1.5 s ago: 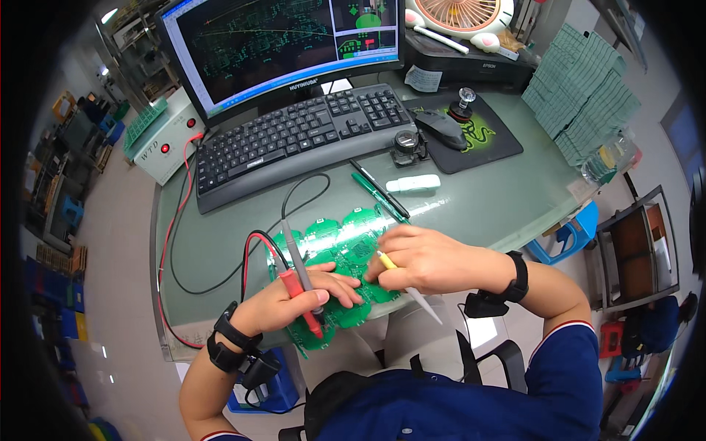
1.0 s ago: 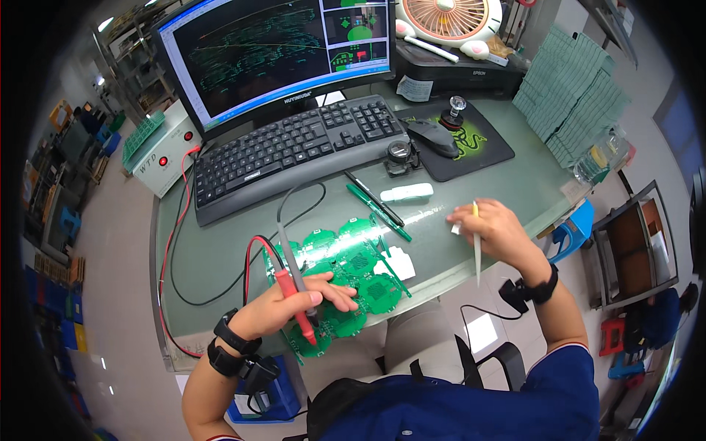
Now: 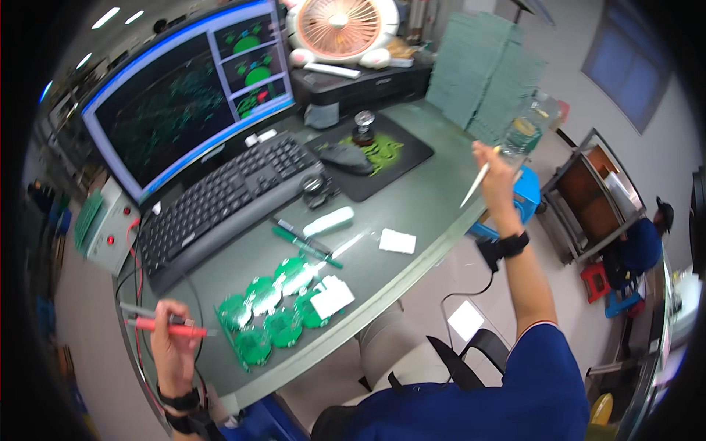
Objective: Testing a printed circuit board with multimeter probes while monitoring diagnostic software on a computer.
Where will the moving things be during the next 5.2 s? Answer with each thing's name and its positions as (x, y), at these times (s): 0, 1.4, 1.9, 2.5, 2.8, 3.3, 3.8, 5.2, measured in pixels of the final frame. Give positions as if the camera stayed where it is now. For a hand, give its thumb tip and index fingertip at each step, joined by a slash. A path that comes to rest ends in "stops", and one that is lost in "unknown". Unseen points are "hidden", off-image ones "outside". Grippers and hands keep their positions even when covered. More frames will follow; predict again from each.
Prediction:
red multimeter probe: (172, 329) (206, 296) (226, 304) (231, 303) (229, 302) (228, 301) (187, 271) (272, 358)
grey multimeter probe: (154, 314) (190, 283) (210, 288) (212, 287) (210, 287) (207, 284) (167, 260) (265, 333)
white craft knife with yellow tip: (479, 180) (347, 164) (311, 156) (306, 138) (306, 152) (315, 153) (358, 150) (354, 292)
left hand: (159, 304)/(178, 313) (225, 287)/(225, 283) (245, 295)/(245, 292) (247, 295)/(248, 294) (245, 293)/(247, 293) (244, 290)/(245, 291) (188, 253)/(208, 256) (285, 348)/(306, 360)
right hand: (478, 154)/(478, 146) (308, 164)/(300, 148) (288, 149)/(290, 148) (291, 132)/(294, 131) (287, 144)/(289, 143) (296, 146)/(301, 146) (330, 139)/(326, 142) (334, 290)/(331, 284)

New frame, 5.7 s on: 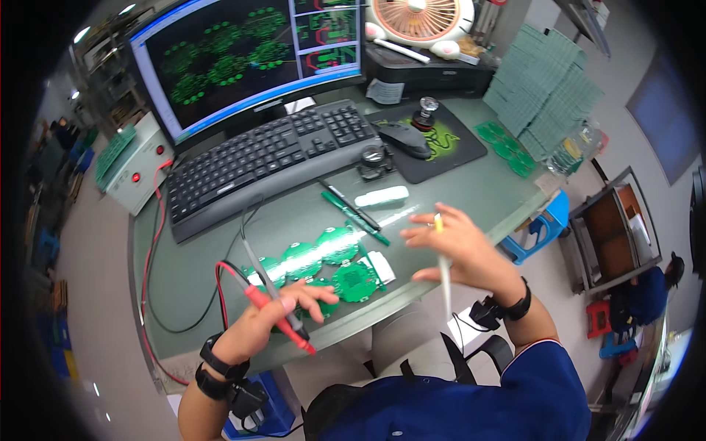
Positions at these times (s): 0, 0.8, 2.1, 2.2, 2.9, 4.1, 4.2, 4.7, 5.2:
red multimeter probe: (276, 316) (209, 293) (271, 293) (274, 294) (221, 311) (276, 327) (274, 327) (255, 333) (255, 333)
grey multimeter probe: (271, 289) (191, 271) (377, 243) (378, 242) (184, 278) (272, 289) (269, 286) (250, 300) (248, 299)
white craft knife with yellow tip: (443, 265) (413, 256) (415, 249) (416, 249) (377, 216) (374, 286) (385, 290) (399, 296) (394, 300)
green six-board PCB panel: (314, 276) (318, 187) (303, 280) stops
black marker pen: (351, 205) (351, 205) (351, 205) (351, 205) (347, 201) (351, 261) (359, 268) (391, 270) (388, 280)
black marker cap: hidden hidden hidden hidden hidden (330, 301) (334, 306) (285, 307) (285, 307)
small white paper slip: (408, 250) (454, 232) stops
left hand: (293, 300)/(318, 321) (198, 264)/(238, 255) (297, 279)/(307, 292) (301, 282)/(308, 289) (204, 273)/(224, 312) (304, 321)/(324, 359) (308, 325)/(326, 363) (281, 325)/(296, 345) (281, 325)/(299, 343)
right hand: (414, 282)/(412, 248) (362, 262)/(356, 232) (356, 246)/(368, 238) (360, 249)/(372, 239) (369, 218)/(375, 206) (333, 296)/(336, 284) (337, 305)/(337, 289) (362, 293)/(371, 284) (358, 300)/(367, 290)

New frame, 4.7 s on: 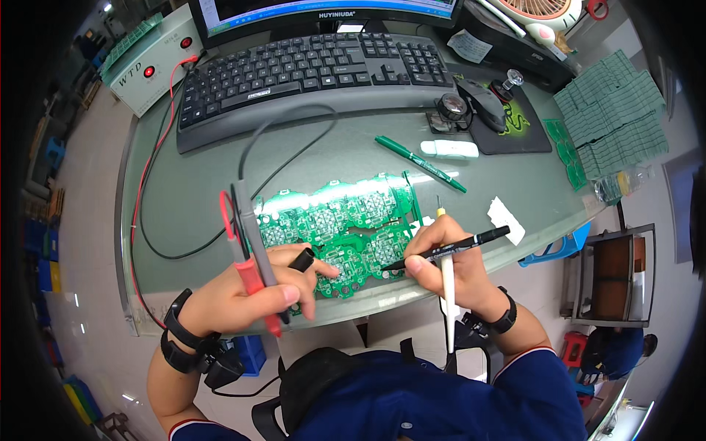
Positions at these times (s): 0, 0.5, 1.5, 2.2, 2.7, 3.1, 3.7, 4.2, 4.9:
red multimeter probe: (258, 294) (258, 294) (254, 289) (231, 218) (121, 192) (166, 222) (240, 266) (235, 258) (239, 296)
grey multimeter probe: (259, 248) (257, 245) (253, 242) (222, 175) (126, 152) (150, 185) (242, 220) (235, 217) (250, 249)
white craft knife with yellow tip: (447, 281) (438, 283) (458, 258) (480, 208) (389, 214) (464, 197) (399, 297) (407, 290) (438, 254)
green six-board PCB panel: (336, 237) (334, 235) (342, 234) (330, 238) (205, 323) (352, 231) (336, 250) (332, 248) (340, 248)
black marker pen: (447, 248) (439, 258) (459, 226) (447, 164) (355, 185) (451, 181) (373, 264) (388, 261) (371, 221)
black marker cap: (301, 261) (301, 261) (296, 252) (259, 176) (208, 149) (192, 196) (286, 220) (280, 209) (303, 258)
left hand: (297, 292)/(309, 317) (296, 291)/(312, 315) (292, 280)/(314, 309) (249, 183)/(285, 206) (147, 165)/(166, 240) (163, 175)/(200, 196) (268, 244)/(302, 281) (260, 235)/(302, 262) (276, 297)/(293, 326)
right hand: (404, 266)/(417, 256) (395, 272)/(409, 263) (423, 229)/(431, 224) (420, 151)/(398, 154) (305, 196)/(314, 180) (425, 177)/(434, 163) (343, 283)/(359, 271) (352, 272)/(370, 265) (367, 218)/(375, 210)

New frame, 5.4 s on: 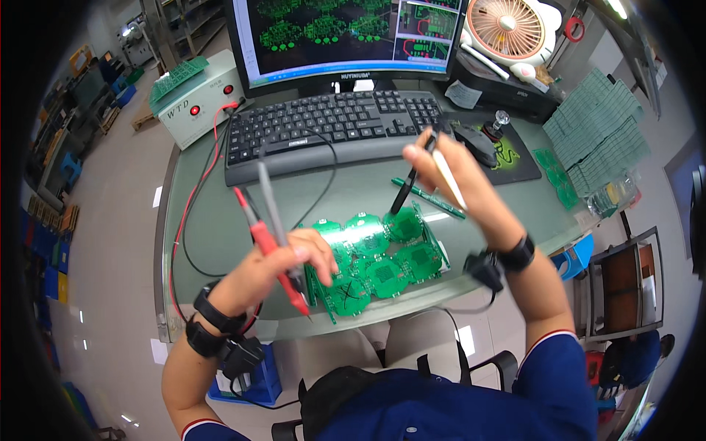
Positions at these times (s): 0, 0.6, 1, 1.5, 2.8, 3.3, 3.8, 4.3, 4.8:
red multimeter probe: (278, 265) (282, 269) (285, 271) (286, 275) (264, 255) (227, 251) (243, 282) (255, 290) (255, 290)
grey multimeter probe: (277, 223) (290, 236) (290, 235) (289, 238) (260, 220) (216, 221) (233, 249) (250, 258) (251, 259)
white craft knife with yellow tip: (447, 176) (443, 308) (420, 308) (412, 309) (440, 282) (422, 271) (434, 273) (557, 236) (568, 238)
green six-board PCB panel: (375, 258) (370, 258) (370, 258) (371, 259) (369, 261) (368, 259) (371, 260) (485, 201) (502, 204)
black marker pen: (414, 174) (417, 160) stops
black marker cap: (399, 201) (415, 181) stops
left hand: (305, 251)/(325, 281) (311, 259)/(317, 285) (314, 261)/(318, 286) (314, 265)/(317, 288) (284, 234)/(304, 264) (228, 213)/(246, 240) (252, 250)/(275, 280) (264, 261)/(283, 287) (271, 267)/(285, 291)
right hand: (406, 151)/(417, 164) (387, 310)/(372, 295) (380, 308)/(382, 298) (379, 312)/(386, 301) (419, 293)/(416, 270) (410, 299)/(408, 264) (423, 296)/(422, 268) (535, 227)/(545, 218) (553, 222)/(562, 213)

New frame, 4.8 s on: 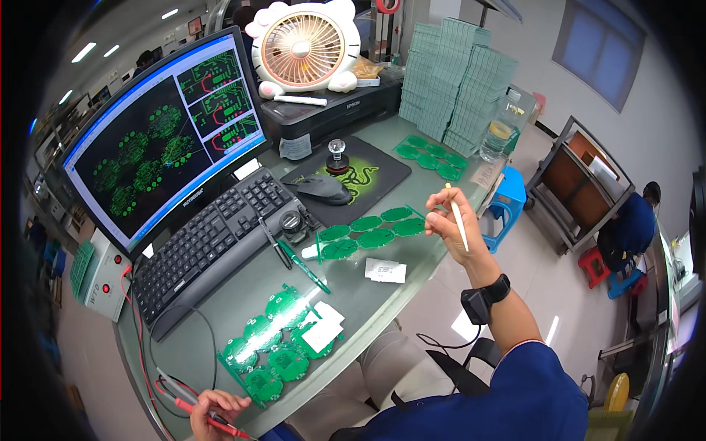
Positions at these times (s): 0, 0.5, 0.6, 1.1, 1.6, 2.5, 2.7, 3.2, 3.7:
red multimeter probe: (205, 417) (206, 419) (206, 419) (199, 416) (203, 438) outside stops
grey multimeter probe: (190, 397) (189, 396) (189, 396) (184, 396) (182, 423) outside stops
white craft knife with yellow tip: (458, 220) (439, 230) (440, 233) (432, 231) (439, 146) (342, 177) (312, 180) (276, 219) (285, 192)
green six-board PCB panel: (371, 233) (387, 231) (385, 232) (390, 223) (427, 156) stops
black marker pen: (275, 243) (275, 243) (275, 243) (275, 243) (275, 243) (275, 243) (275, 243) (278, 246) (267, 275)
pale green correction pen: (311, 250) (329, 245) stops
right hand: (432, 217)/(438, 201) (421, 238)/(430, 221) (422, 245)/(430, 227) (412, 251)/(423, 227) (420, 150)/(435, 142) (294, 184)/(292, 175) (279, 180)/(276, 181) (270, 238)/(271, 218) (268, 196)/(275, 192)

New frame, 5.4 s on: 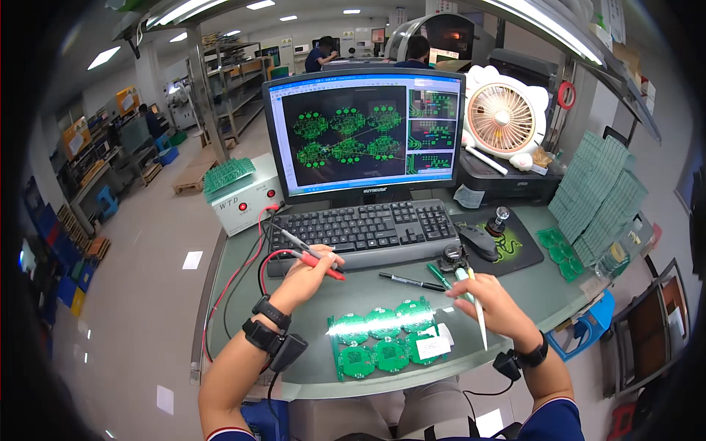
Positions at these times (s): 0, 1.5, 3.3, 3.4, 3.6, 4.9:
red multimeter probe: (320, 266) (342, 379) (294, 295) (292, 297) (275, 313) (277, 322)
grey multimeter probe: (307, 248) (345, 362) (287, 278) (285, 281) (267, 297) (272, 299)
white craft knife with yellow tip: (479, 309) (448, 351) (417, 365) (415, 366) (408, 370) (523, 247)
green six-board PCB panel: (387, 340) (385, 341) (386, 341) (385, 341) (385, 343) (333, 357)
small white paper slip: (432, 346) (428, 351) (497, 326) stops
left hand: (330, 255)/(338, 265) (369, 379)/(383, 385) (301, 277)/(326, 286) (298, 280)/(323, 289) (280, 296)/(308, 305) (290, 311)/(302, 333)
right hand: (457, 305)/(455, 296) (438, 352)/(431, 344) (399, 375)/(400, 353) (398, 376)/(399, 353) (394, 377)/(395, 356) (510, 235)/(512, 229)

